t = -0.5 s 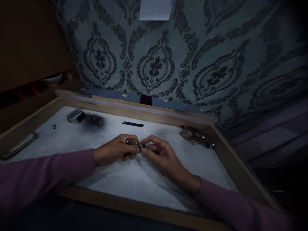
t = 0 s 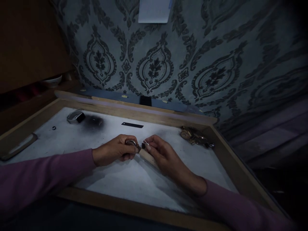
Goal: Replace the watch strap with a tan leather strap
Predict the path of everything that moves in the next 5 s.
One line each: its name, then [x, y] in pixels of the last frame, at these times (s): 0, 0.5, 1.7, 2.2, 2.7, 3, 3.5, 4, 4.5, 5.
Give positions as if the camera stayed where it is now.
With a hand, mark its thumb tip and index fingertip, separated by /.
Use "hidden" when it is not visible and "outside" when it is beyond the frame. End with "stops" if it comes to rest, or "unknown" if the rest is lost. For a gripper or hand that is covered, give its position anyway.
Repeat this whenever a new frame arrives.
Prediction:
right hand: [144, 146]/[144, 147] [143, 145]/[140, 148] [142, 145]/[143, 156] [142, 146]/[143, 157] [141, 146]/[142, 157] [141, 147]/[143, 157] [142, 146]/[144, 157] [141, 147]/[143, 156] [141, 148]/[142, 156] [141, 147]/[142, 154]

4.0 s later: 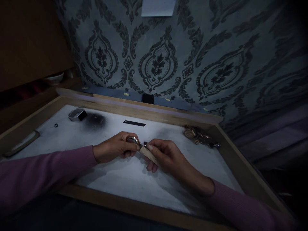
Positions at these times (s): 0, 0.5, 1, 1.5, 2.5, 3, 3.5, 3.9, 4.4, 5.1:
right hand: [144, 145]/[146, 155] [143, 146]/[145, 154] [143, 146]/[145, 153] [143, 146]/[145, 152] [143, 148]/[146, 152] [144, 149]/[147, 155] [146, 150]/[146, 158] [147, 151]/[146, 159] [147, 151]/[146, 161] [147, 151]/[145, 162]

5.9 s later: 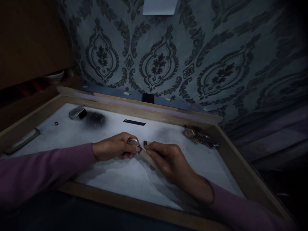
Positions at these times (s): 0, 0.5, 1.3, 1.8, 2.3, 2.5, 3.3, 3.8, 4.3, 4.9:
left hand: [146, 150]/[136, 153] [143, 152]/[137, 151] [141, 154]/[136, 152] [141, 153]/[137, 150] [142, 153]/[138, 150] [141, 154]/[137, 151] [140, 155]/[135, 153] [140, 154]/[134, 152] [140, 153]/[134, 151] [140, 151]/[135, 148]
right hand: [147, 150]/[144, 160] [146, 151]/[140, 157] [145, 151]/[139, 157] [145, 151]/[140, 158] [145, 151]/[139, 158] [146, 152]/[141, 160] [145, 152]/[139, 161] [145, 153]/[140, 159] [145, 153]/[141, 159] [149, 147]/[147, 152]

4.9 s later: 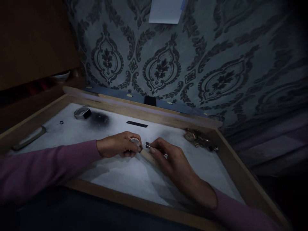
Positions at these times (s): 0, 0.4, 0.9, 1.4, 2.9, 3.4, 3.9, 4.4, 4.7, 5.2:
right hand: [152, 148]/[151, 153] [152, 151]/[152, 156] [150, 150]/[147, 154] [149, 150]/[145, 158] [148, 150]/[145, 160] [148, 151]/[145, 162] [148, 151]/[149, 162] [148, 153]/[151, 165] [149, 152]/[151, 165] [149, 152]/[148, 163]

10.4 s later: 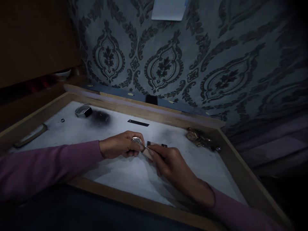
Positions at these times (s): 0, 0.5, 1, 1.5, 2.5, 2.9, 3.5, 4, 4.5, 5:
right hand: [149, 151]/[148, 162] [149, 150]/[147, 161] [149, 150]/[146, 159] [149, 150]/[149, 162] [148, 152]/[153, 166] [149, 151]/[147, 162] [149, 150]/[150, 163] [149, 151]/[153, 165] stops

